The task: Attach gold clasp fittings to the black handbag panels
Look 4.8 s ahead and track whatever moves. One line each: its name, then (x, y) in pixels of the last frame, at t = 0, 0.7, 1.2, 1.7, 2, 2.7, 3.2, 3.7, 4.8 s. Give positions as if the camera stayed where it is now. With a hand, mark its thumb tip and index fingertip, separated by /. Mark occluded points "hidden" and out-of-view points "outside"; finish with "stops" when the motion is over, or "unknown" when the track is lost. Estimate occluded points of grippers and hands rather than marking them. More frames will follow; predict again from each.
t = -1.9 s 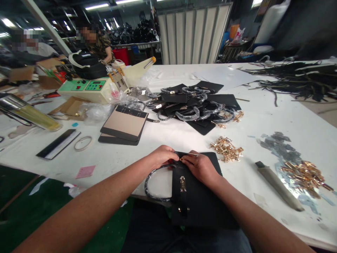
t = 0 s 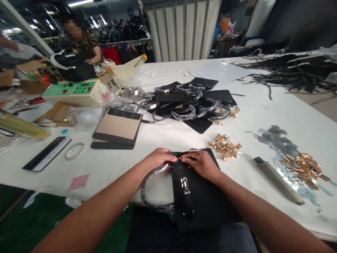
black handbag panel with handle: (200, 190) (200, 190) (199, 189) (185, 203) (152, 185) (100, 130) (107, 129) (113, 132) (113, 132)
black handbag panel with handle: hidden hidden hidden hidden hidden hidden hidden (157, 94) (179, 184)
small gold strap fitting: (180, 158) (180, 158) (177, 160) (169, 174) (145, 154) hidden hidden hidden hidden
left hand: (177, 160)/(173, 158) (178, 160)/(174, 158) (176, 159)/(173, 160) (166, 171)/(166, 170) (86, 184)/(89, 171) (80, 138)/(88, 136) (102, 138)/(101, 143) (115, 152)/(119, 159) (159, 161)/(152, 149)
right hand: (183, 159)/(180, 160) (182, 160)/(179, 160) (179, 161)/(180, 163) (186, 175)/(184, 168) (164, 161)/(166, 162) (124, 178)/(130, 180) (162, 117)/(162, 119) (167, 92)/(167, 91) (245, 147)/(235, 138)

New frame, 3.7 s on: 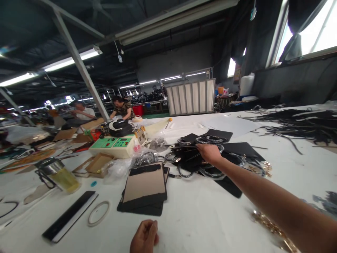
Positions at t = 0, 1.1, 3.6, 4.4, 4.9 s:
black handbag panel with handle: (189, 150) outside hidden hidden hidden
left hand: (157, 219)/(156, 229) (208, 241)/(192, 217) unknown
right hand: (199, 148)/(197, 146) (321, 227)/(295, 209) unknown

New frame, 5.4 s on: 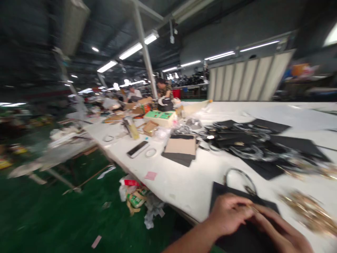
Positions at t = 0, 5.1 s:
black handbag panel with handle: (242, 221) (238, 205)
gold twist clasp: (254, 209) (244, 182)
left hand: (255, 213)/(251, 205) (228, 184)/(227, 183)
right hand: (251, 213)/(247, 205) (255, 204)/(251, 186)

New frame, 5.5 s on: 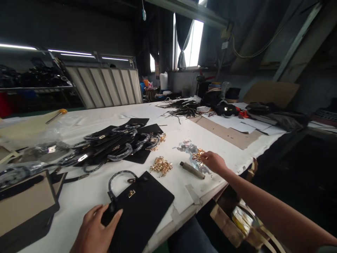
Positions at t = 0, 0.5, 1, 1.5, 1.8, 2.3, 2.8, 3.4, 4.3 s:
black handbag panel with handle: (140, 213) (135, 216) (127, 222) (130, 224) (130, 226) (129, 229) (131, 230) (128, 232) (133, 230)
gold twist clasp: (132, 193) (129, 194) (118, 202) (121, 202) (122, 202) (121, 205) hidden hidden hidden
small gold strap fitting: hidden (204, 160) (178, 184) (135, 226) (129, 224) (121, 220) (114, 217) (96, 230) hidden
left hand: (118, 211)/(108, 207) (108, 207)/(102, 209) unknown
right hand: (201, 159)/(200, 159) (205, 162)/(202, 156) (144, 206)/(136, 206) (144, 223)/(136, 225) (136, 222)/(136, 222) (134, 220)/(133, 221) (119, 220)/(121, 210) (103, 229)/(109, 225) (105, 229)/(103, 228)

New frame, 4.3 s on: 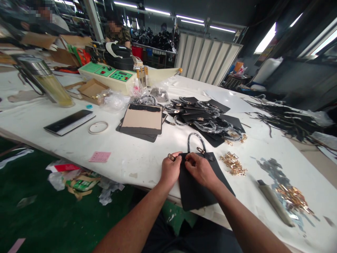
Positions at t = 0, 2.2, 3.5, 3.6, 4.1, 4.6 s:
black handbag panel with handle: (203, 181) (199, 172) (192, 175) (193, 176) (187, 171) (196, 185)
gold twist clasp: hidden (197, 155) hidden hidden (188, 161) (191, 163)
small gold strap fitting: hidden (184, 162) hidden hidden hidden (177, 175)
small gold strap fitting: hidden (302, 190) hidden hidden (198, 151) (207, 151)
left hand: (181, 157)/(183, 153) (186, 161)/(178, 145) (221, 155)/(213, 153) (218, 153)/(210, 150) (197, 154)/(190, 151) (198, 154)/(196, 154)
right hand: (188, 163)/(186, 162) (305, 196)/(293, 191) (198, 154)/(195, 152) (202, 153)/(198, 150) (202, 154)/(199, 152) (209, 153)/(205, 152)

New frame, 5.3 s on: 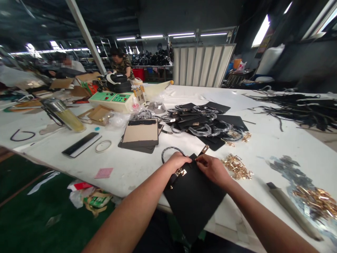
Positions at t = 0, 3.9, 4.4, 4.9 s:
black handbag panel with handle: (194, 197) hidden (122, 149) (122, 149)
black handbag panel with handle: hidden (195, 118) (203, 130) (197, 196)
right hand: (199, 164)/(197, 163) (201, 137)/(200, 128) (240, 97)/(234, 100) (235, 156)/(239, 131)

